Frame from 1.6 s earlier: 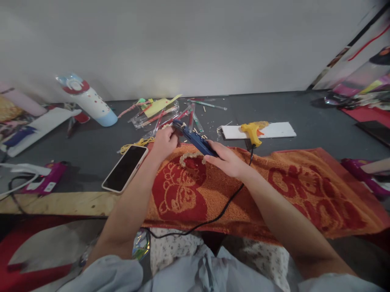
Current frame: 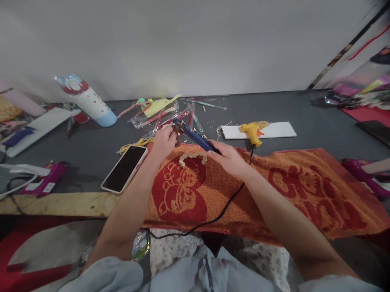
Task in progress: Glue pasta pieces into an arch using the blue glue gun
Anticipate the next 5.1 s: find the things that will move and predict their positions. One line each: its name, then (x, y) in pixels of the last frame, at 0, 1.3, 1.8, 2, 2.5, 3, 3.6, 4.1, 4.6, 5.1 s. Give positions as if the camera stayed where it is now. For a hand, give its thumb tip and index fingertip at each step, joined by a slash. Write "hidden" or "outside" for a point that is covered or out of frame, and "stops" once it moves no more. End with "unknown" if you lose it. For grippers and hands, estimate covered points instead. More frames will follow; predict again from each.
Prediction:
dark blue hand tool: (196, 138) (196, 139) (196, 138) (196, 138) (199, 136) (215, 137) (215, 139) (224, 136) stops
small pale stick piece: hidden hidden hidden hidden (176, 122) (183, 128) (191, 134) (206, 146) (208, 148) (209, 149)
left hand: (177, 129)/(179, 137) (178, 130)/(179, 134) (178, 131)/(179, 136) (178, 131)/(178, 137) (177, 126)/(178, 134) (181, 130)/(182, 136) (189, 137)/(189, 144) (203, 148)/(201, 158) (205, 151)/(208, 152) (207, 151)/(204, 159)
right hand: (207, 152)/(201, 145) (204, 153)/(200, 147) (205, 152)/(200, 147) (205, 152)/(200, 146) (206, 150)/(205, 145) (216, 148)/(225, 140) (212, 156)/(227, 139) (209, 147)/(204, 142) (210, 146)/(209, 149) (209, 148)/(209, 152)

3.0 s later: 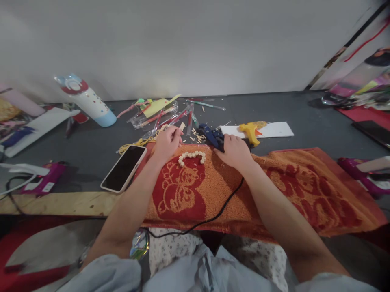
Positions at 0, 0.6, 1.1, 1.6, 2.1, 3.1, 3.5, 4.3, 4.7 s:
dark blue hand tool: (213, 137) (213, 139) (222, 136) stops
small pale stick piece: (182, 128) (190, 134) (204, 146) (206, 148) (207, 149) (205, 147) (204, 147) (204, 149) (203, 150)
left hand: (181, 130)/(181, 136) (188, 137)/(188, 143) (202, 147)/(200, 157) (204, 150)/(207, 152) (206, 150)/(203, 159) (203, 148)/(204, 145) (202, 146)/(202, 148) (202, 149)/(201, 151) (203, 150)/(200, 151)
right hand: (215, 147)/(224, 140) (211, 156)/(226, 139) (208, 147)/(203, 142) (209, 146)/(208, 148) (208, 147)/(207, 151) (207, 147)/(207, 150) (207, 146)/(207, 148) (206, 148)/(208, 152) (207, 149)/(207, 154)

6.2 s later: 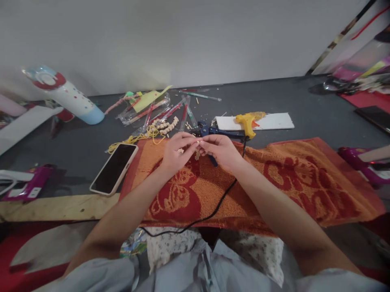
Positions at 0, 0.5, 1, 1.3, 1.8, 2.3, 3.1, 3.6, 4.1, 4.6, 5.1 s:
dark blue hand tool: (212, 131) (212, 131) (212, 131) (212, 131) (207, 136) (206, 131) (185, 139) (181, 138) stops
small pale stick piece: (199, 140) (180, 130) hidden hidden hidden hidden hidden hidden hidden hidden hidden
left hand: (198, 143)/(202, 142) (182, 132)/(181, 133) (184, 134)/(184, 136) (185, 135)/(185, 137) (187, 137)/(185, 138) (183, 133)/(181, 134) (172, 122)/(171, 127) (172, 124)/(169, 127) (171, 122)/(166, 126) (172, 123)/(168, 126) (173, 125)/(172, 130)
right hand: (197, 143)/(196, 145) (210, 140)/(218, 127) (204, 157)/(221, 126) (208, 156)/(219, 129) (209, 154)/(221, 136) (212, 146)/(218, 140) (200, 158)/(196, 141) (198, 159)/(193, 141) (197, 158)/(192, 147) (198, 158)/(194, 151) (197, 154)/(195, 149)

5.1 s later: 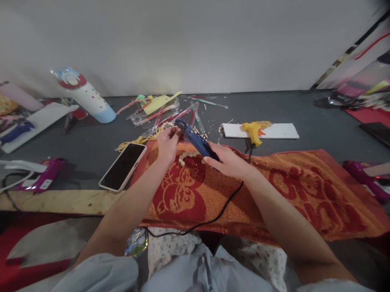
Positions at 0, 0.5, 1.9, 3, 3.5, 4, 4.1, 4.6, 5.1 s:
dark blue hand tool: (196, 140) (196, 140) (198, 135) (200, 135) (200, 132) (208, 133) (208, 132) (211, 131) (223, 128)
left hand: (184, 128)/(182, 133) (184, 127)/(182, 132) (208, 144)/(207, 140) (118, 125)/(120, 122) (123, 122)/(122, 122) (171, 145)/(177, 142) (173, 149)/(178, 145) (174, 129)/(176, 131) (172, 134)/(175, 133)
right hand: (205, 157)/(202, 152) (207, 158)/(204, 155) (203, 152)/(196, 142) (204, 150)/(202, 147) (204, 150)/(201, 144) (209, 145)/(209, 144) (209, 145)/(210, 144) (212, 141)/(213, 145) (234, 125)/(221, 136)

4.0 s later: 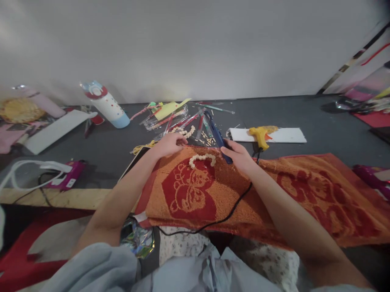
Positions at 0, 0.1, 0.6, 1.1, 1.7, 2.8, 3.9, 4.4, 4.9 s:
dark blue hand tool: (218, 136) (218, 136) (221, 135) (232, 132) (230, 136) (230, 136) (229, 136) (230, 131) (230, 133)
left hand: (181, 148)/(187, 144) (184, 151)/(188, 148) (185, 133)/(187, 134) (183, 137)/(184, 137) (186, 139)/(190, 138) (192, 143)/(197, 140) (193, 118)/(197, 119) (193, 106)/(194, 107) (197, 106)/(198, 106)
right hand: (218, 148)/(219, 147) (218, 148)/(219, 147) (222, 144)/(223, 147) (242, 130)/(230, 140) (245, 127)/(224, 141) (244, 128)/(226, 141) (238, 133)/(229, 138) (239, 128)/(227, 137) (239, 131)/(227, 138)

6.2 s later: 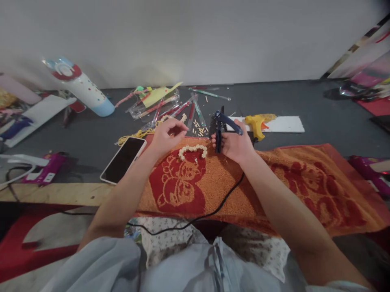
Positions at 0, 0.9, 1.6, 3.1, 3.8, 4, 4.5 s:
small pale stick piece: (187, 130) (197, 146) hidden (181, 124) (181, 127) (182, 124) hidden
left hand: (187, 133)/(186, 132) (194, 150)/(194, 152) (172, 130)/(175, 131) (181, 124)/(182, 124) (181, 128)/(183, 129) (182, 132)/(180, 129) (176, 136)/(179, 134)

